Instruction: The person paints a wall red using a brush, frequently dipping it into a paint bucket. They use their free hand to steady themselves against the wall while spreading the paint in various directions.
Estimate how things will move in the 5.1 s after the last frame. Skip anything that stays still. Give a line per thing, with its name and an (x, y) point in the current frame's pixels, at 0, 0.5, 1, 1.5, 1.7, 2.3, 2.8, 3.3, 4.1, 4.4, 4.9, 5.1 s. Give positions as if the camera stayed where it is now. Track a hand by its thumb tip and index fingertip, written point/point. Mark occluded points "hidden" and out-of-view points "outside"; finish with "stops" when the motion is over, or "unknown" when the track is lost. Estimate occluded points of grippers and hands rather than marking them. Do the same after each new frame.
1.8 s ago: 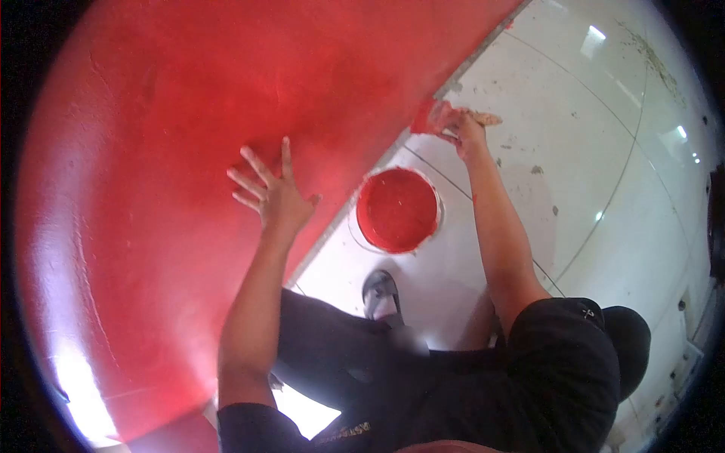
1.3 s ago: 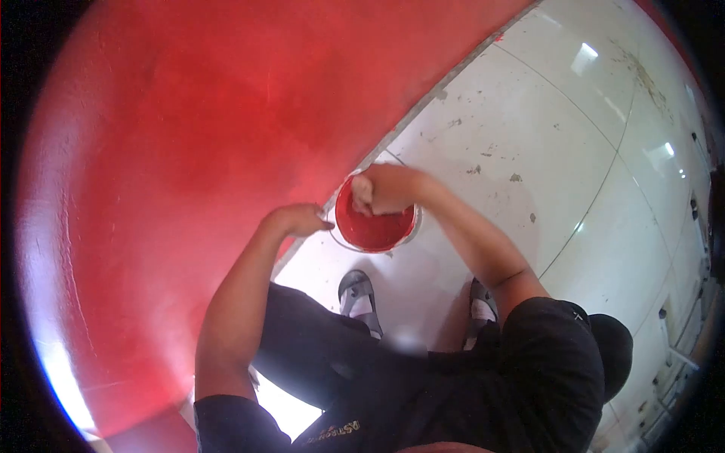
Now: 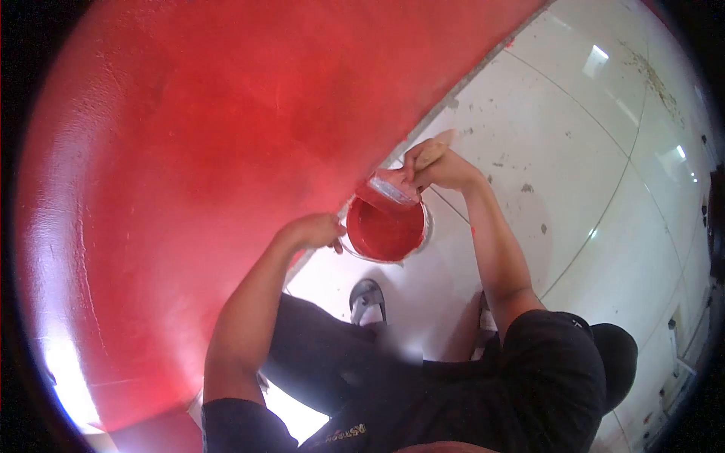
wide paintbrush with wooden handle: (403, 181) (348, 41) (406, 111) (373, 86) (409, 127) (431, 104) (460, 114) (464, 108) (408, 77) (426, 147) (397, 105) (419, 147)
bucket of red paint: (387, 224) (365, 246) stops
left hand: (344, 230)/(340, 241) (332, 252)/(323, 266) (301, 227)/(287, 229) (292, 218)/(279, 209) (286, 207)/(267, 178) (294, 210)/(279, 168) unknown
right hand: (414, 186)/(415, 180) (370, 52)/(386, 58) (408, 111)/(422, 111) (378, 93)/(395, 92) (411, 131)/(422, 130) (438, 113)/(448, 115) (458, 117)/(463, 116) (467, 107)/(474, 108) (415, 85)/(426, 82) (427, 151)/(434, 149) (402, 118)/(412, 116) (419, 153)/(427, 151)

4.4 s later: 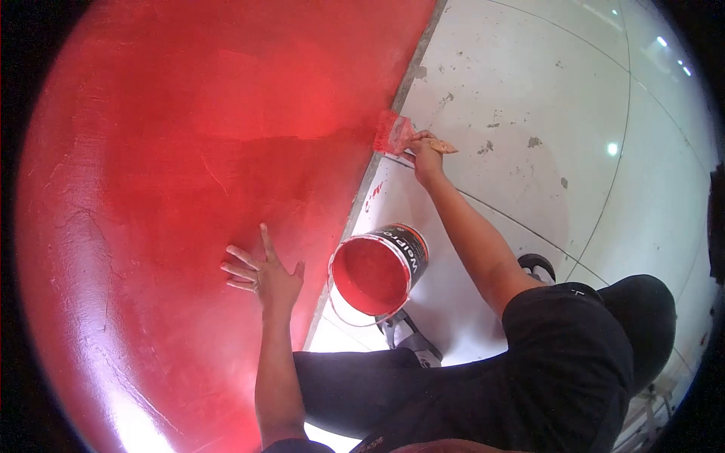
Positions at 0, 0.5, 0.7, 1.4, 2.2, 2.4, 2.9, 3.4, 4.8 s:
wide paintbrush with wooden handle: (404, 136) (344, 116) (397, 139) (295, 109) (287, 146) (278, 142) (400, 156) (424, 154) (378, 173)
bucket of red paint: (376, 271) (376, 271) (376, 271) (376, 271) (376, 271) (376, 271) (376, 271) (370, 280) (358, 299)
right hand: (408, 141)/(415, 135) (356, 129)/(367, 122) (399, 146)/(407, 140) (307, 120)/(321, 112) (297, 153)/(310, 145) (288, 153)/(299, 150) (402, 161)/(412, 154) (425, 160)/(436, 151) (384, 178)/(394, 173)

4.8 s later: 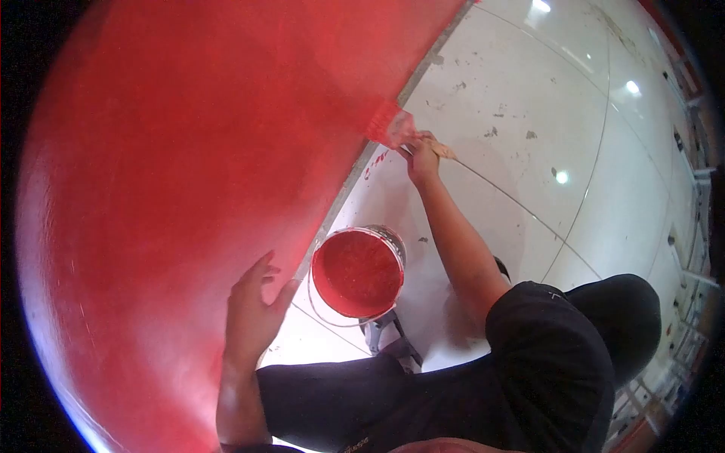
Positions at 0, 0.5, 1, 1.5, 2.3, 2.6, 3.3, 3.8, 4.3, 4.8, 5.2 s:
wide paintbrush with wooden handle: (401, 130) (376, 52) (411, 144) (386, 127) (409, 138) (404, 113) (418, 118) (390, 21) (380, 138) (372, 125) (347, 98)
left hand: (291, 286)/(270, 254) (239, 327)/(195, 295) unknown
right hand: (406, 136)/(417, 133) (390, 68)/(404, 73) (412, 152)/(420, 152) (388, 133)/(398, 134) (408, 145)/(418, 144) (404, 117)/(420, 116) (418, 121)/(429, 119) (405, 35)/(430, 38) (382, 143)/(389, 139) (369, 136)/(376, 134) (346, 96)/(359, 89)

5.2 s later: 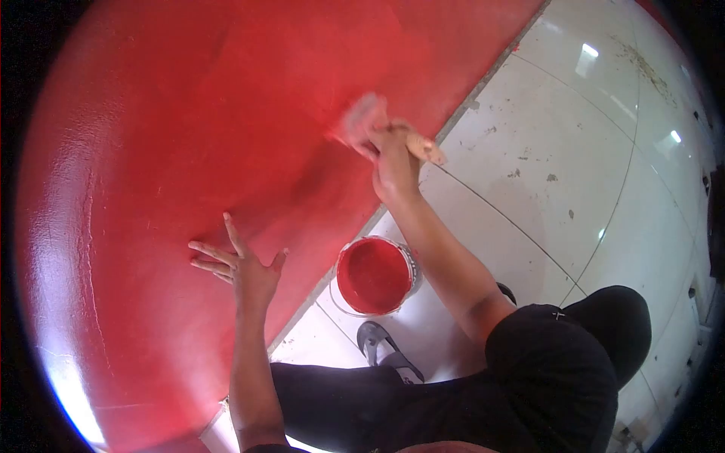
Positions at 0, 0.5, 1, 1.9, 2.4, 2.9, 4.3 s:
wide paintbrush with wooden handle: (375, 128) (415, 177) (361, 127) (438, 128) (437, 154) (443, 180) (445, 200)
bucket of red paint: (375, 275) (375, 275) (375, 275) (374, 281) (369, 313) stops
left hand: (278, 256)/(225, 216) (273, 252)/(227, 215) (290, 297)/(241, 264) (341, 280)/(352, 292) (344, 306)/(341, 314) (299, 271)/(295, 276) (336, 319)/(325, 305)
right hand: (374, 126)/(384, 123) (414, 180)/(420, 176) (367, 139)/(377, 137) (443, 132)/(452, 128) (443, 159)/(450, 155) (446, 181)/(454, 176) (458, 199)/(458, 191)

